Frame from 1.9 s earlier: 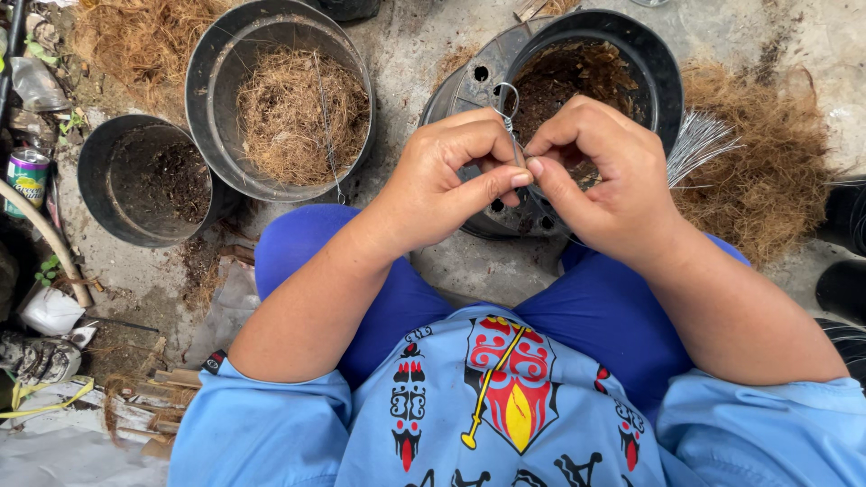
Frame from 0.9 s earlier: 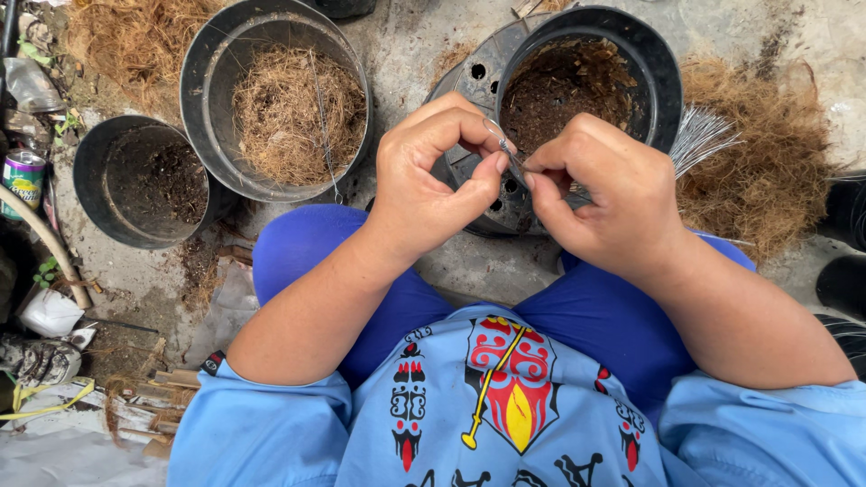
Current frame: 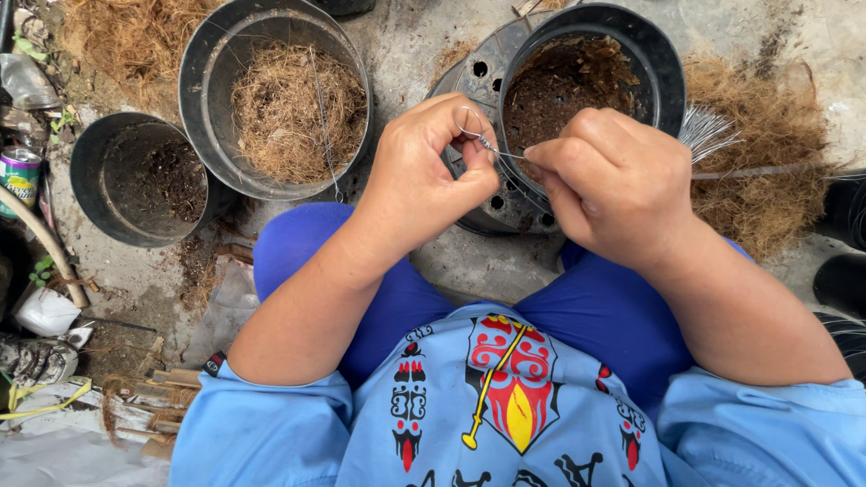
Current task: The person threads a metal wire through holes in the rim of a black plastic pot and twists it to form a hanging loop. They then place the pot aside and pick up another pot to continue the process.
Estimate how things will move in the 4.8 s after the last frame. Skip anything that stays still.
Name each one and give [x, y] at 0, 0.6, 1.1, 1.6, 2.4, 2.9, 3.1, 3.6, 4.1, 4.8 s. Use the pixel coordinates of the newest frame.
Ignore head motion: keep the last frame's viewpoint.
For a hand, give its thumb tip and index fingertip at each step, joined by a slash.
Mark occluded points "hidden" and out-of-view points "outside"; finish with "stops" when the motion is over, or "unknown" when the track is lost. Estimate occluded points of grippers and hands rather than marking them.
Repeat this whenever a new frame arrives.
thin metal wire hanger with hook: [521, 157] [560, 110] [525, 139] [535, 146] [526, 162] [515, 151] [515, 163] [540, 159] [526, 140] [516, 93]
left hand: [483, 161]/[477, 155] [477, 159]/[469, 155] [482, 122]/[487, 123] [487, 134]/[493, 131] [474, 122]/[474, 122] [476, 115]/[478, 118] [483, 120]/[474, 128] [497, 149]/[492, 154] [468, 164]/[458, 171] [430, 148]/[414, 157]
right hand: [538, 166]/[538, 156] [588, 106]/[585, 110] [532, 164]/[562, 154] [581, 140]/[579, 140] [585, 115]/[563, 109] [500, 188]/[502, 159] [520, 195]/[516, 189] [566, 154]/[560, 157] [571, 112]/[569, 116] [651, 22]/[638, 30]

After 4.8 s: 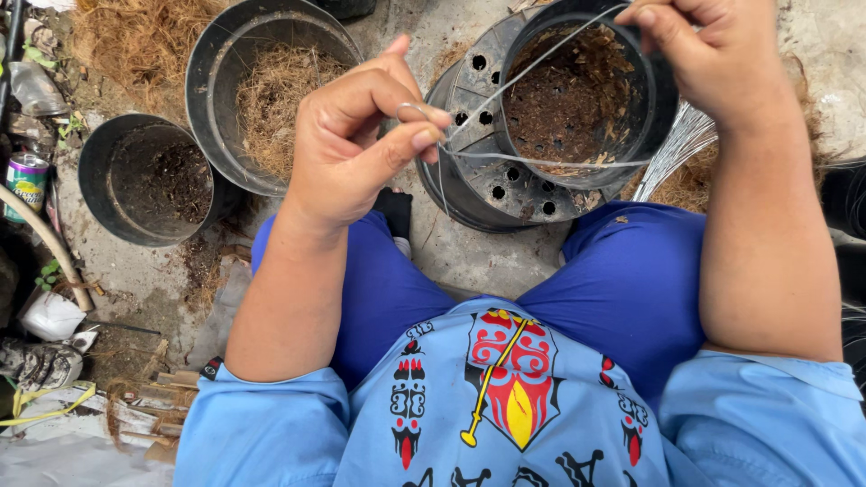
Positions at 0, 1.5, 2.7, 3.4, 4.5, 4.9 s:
thin metal wire hanger with hook: [514, 84] [522, 151] [517, 154] [528, 139] [581, 145] [666, 136]
left hand: [432, 133]/[417, 143] [506, 152]/[498, 152] [499, 160]/[488, 163] [527, 158]/[511, 142] [566, 161]/[561, 162] [658, 143]/[652, 128]
right hand: [643, 14]/[631, 24] [514, 148]/[530, 142] [526, 153]/[530, 148] [534, 132]/[554, 126] [584, 168]/[614, 147] [684, 137]/[712, 135]

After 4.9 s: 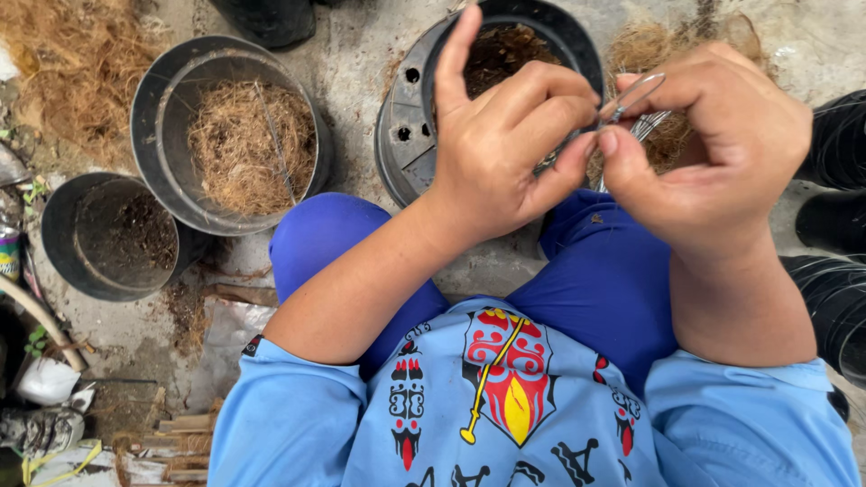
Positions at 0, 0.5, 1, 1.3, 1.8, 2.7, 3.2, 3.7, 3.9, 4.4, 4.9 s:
thin metal wire hanger with hook: [595, 127] [661, 102] [660, 96] [672, 93] [666, 87] [549, 46] [560, 52] [544, 54] [540, 57] [569, 112] [566, 127]
black plastic pot with soil residue: [511, 89] [511, 89] [511, 89] [511, 89] [511, 89] [511, 89] [511, 89] [511, 89] [516, 87] [503, 106] [500, 109]
left hand: [587, 136]/[577, 123] [629, 116]/[641, 114] [616, 104]/[614, 108] [599, 105]/[603, 108] [595, 107]/[593, 108] [524, 84]/[534, 84] [540, 89]/[549, 80] [437, 110]/[412, 79] [443, 140]/[423, 114] [409, 159]/[417, 147] [407, 164]/[414, 154]
right hand: [615, 125]/[640, 120] [704, 73]/[713, 63] [687, 91]/[706, 82] [699, 92]/[698, 72] [688, 74]/[696, 72] [562, 162]/[567, 135] [474, 164]/[467, 143] [486, 129]/[475, 126] [478, 144]/[474, 137] [456, 151]/[457, 145] [454, 161]/[458, 156]

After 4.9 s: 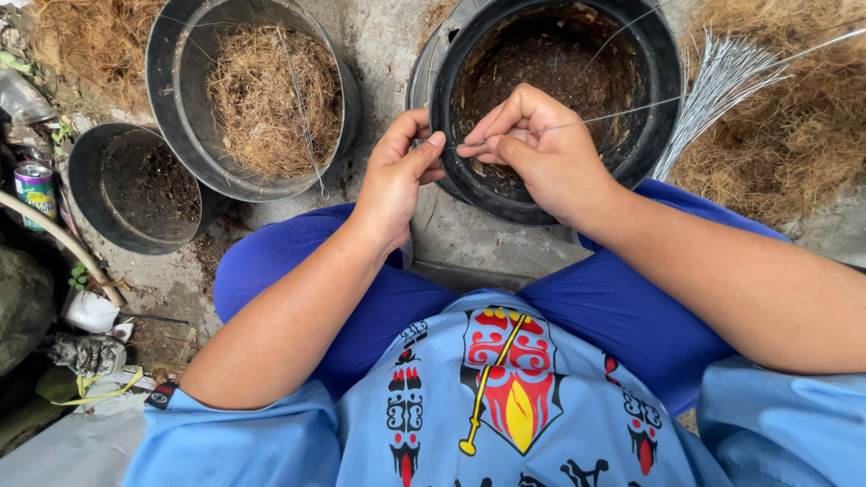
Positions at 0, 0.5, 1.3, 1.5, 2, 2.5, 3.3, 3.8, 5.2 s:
thin metal wire hanger with hook: [629, 110] [630, 107] [629, 96] [623, 81] [619, 70] [611, 59] [604, 55] [597, 42] [587, 47]
black plastic pot with soil residue: [556, 99] [557, 100] [558, 96] [556, 95] [571, 85] stops
left hand: [439, 135]/[448, 123] [439, 136]/[448, 124] [441, 135]/[450, 123] [441, 137]/[448, 121] [459, 135]/[464, 106] [455, 139]/[454, 144] [464, 128]/[456, 140] [461, 128]/[442, 116] [490, 158]/[479, 152]
right hand: [492, 138]/[497, 134] [492, 135]/[497, 133] [493, 130]/[496, 126] [492, 124]/[496, 124] [489, 123]/[493, 119] [492, 113]/[496, 111] [488, 110]/[492, 108] [485, 112]/[487, 110] [499, 138]/[503, 133]

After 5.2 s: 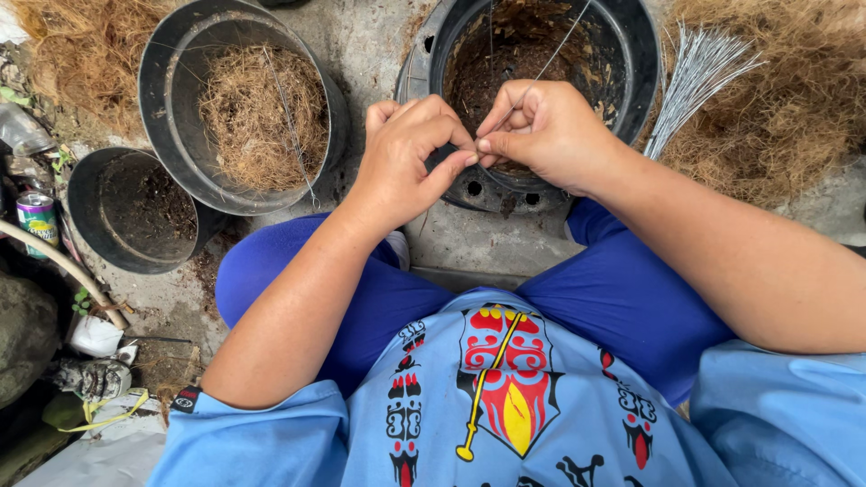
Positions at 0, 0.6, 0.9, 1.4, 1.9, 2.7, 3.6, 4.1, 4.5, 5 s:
thin metal wire hanger with hook: [560, 46] [555, 50] [565, 51] [559, 52] [568, 58] [558, 63] [557, 68] [580, 113] [584, 110] [597, 135]
left hand: [474, 158]/[463, 153] [477, 164]/[461, 155] [460, 172]/[463, 148] [460, 169]/[458, 150] [465, 165]/[457, 154] [471, 179]/[453, 170] [485, 193]/[476, 183] [488, 182]/[477, 175] [487, 181]/[476, 178] [484, 176]/[477, 165]
right hand: [484, 139]/[487, 134] [488, 144]/[489, 139] [486, 138]/[488, 138] [484, 133]/[490, 133] [483, 142]/[489, 139] [493, 151]/[497, 152] [506, 187]/[507, 166] [503, 191]/[518, 162] [500, 188]/[513, 160] [502, 186]/[514, 167]

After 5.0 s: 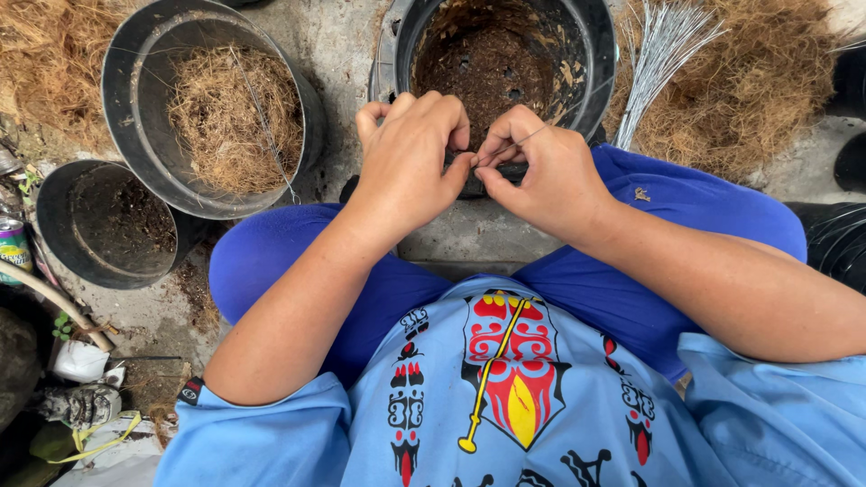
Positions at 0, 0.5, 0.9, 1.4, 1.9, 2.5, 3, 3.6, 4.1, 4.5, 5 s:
thin metal wire hanger with hook: [571, 108] [580, 128] [565, 114] [558, 105] [535, 104] [453, 65] [391, 113] [399, 105] [393, 110] [384, 84] [536, 61]
left hand: [463, 160]/[455, 148] [462, 174]/[462, 168] [464, 159]/[463, 162] [471, 160]/[459, 165] [471, 164]/[460, 163] [468, 167]/[456, 155] [467, 171]/[447, 165] [463, 171]/[449, 165] [463, 171]/[450, 165] [466, 173]/[456, 163] [435, 172]/[424, 94]
right hand: [482, 169]/[493, 148] [480, 167]/[493, 143] [479, 161]/[490, 146] [483, 154]/[496, 154] [482, 162]/[493, 155] [479, 153]/[488, 141] [478, 167]/[479, 159] [474, 171]/[484, 162] [498, 138]/[491, 123] [445, 55]/[430, 1] [435, 52]/[447, 44]

